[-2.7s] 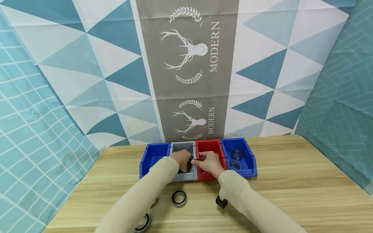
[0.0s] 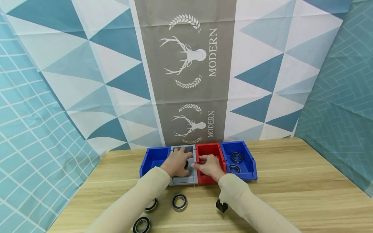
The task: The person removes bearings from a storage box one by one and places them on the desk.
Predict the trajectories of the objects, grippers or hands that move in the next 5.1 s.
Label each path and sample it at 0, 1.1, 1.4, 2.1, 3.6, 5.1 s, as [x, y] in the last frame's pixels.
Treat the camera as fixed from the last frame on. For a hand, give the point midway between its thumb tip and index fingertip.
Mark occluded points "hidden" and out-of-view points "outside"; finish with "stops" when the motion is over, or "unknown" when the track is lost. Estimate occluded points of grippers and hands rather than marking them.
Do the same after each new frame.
black and silver ball bearing: [185, 165] [184, 166] [183, 167] [182, 173] [181, 186] [180, 198]
left hand: [188, 166] [187, 168] [187, 169] [186, 174] [184, 189] [183, 200]

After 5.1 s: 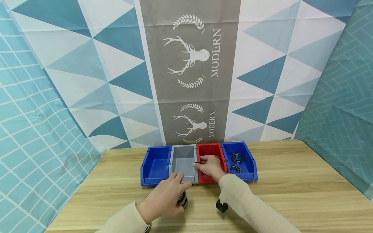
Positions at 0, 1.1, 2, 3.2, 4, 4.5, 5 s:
black and silver ball bearing: [181, 197] [180, 207] [180, 214] [182, 223] stops
left hand: [184, 199] [184, 210] [186, 221] [190, 231] [190, 232] stops

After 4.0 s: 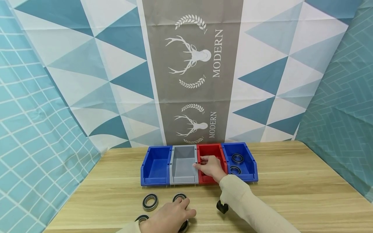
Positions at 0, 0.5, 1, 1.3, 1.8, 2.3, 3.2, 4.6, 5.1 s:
left hand: [190, 232] [189, 232] outside outside outside outside [190, 209] [192, 156] [195, 158]
right hand: [194, 162] [194, 162] [194, 162] [194, 163] [194, 163] [194, 162] [194, 164] [202, 164] [203, 167]

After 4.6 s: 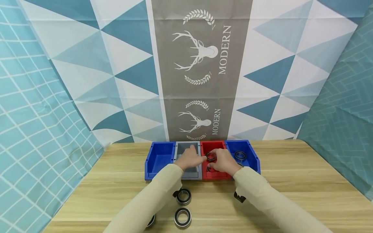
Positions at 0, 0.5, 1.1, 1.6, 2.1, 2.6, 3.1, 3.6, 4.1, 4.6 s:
right hand: [206, 161] [207, 164] [205, 163] [204, 167] [205, 168] stops

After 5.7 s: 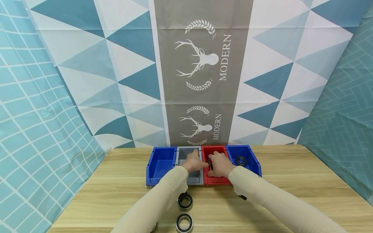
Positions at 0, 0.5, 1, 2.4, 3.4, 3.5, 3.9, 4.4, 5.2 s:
black and silver ball bearing: [212, 166] [212, 166] [213, 166] [215, 169] [218, 174] [218, 175] [218, 177] [220, 181] [222, 187]
right hand: [205, 169] [205, 170] [206, 169] [206, 169] [208, 174] [207, 175] [208, 177] [211, 182] [212, 188]

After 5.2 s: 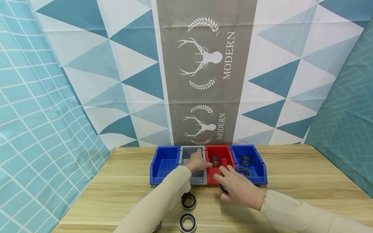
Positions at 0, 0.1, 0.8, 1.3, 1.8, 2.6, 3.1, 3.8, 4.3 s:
black and silver ball bearing: [225, 188] [225, 188] [224, 192] [223, 195] [224, 197] [223, 200] [222, 201] stops
right hand: [215, 188] [215, 189] [215, 194] [214, 197] [213, 199] [213, 203] [212, 204] [212, 205] [213, 207]

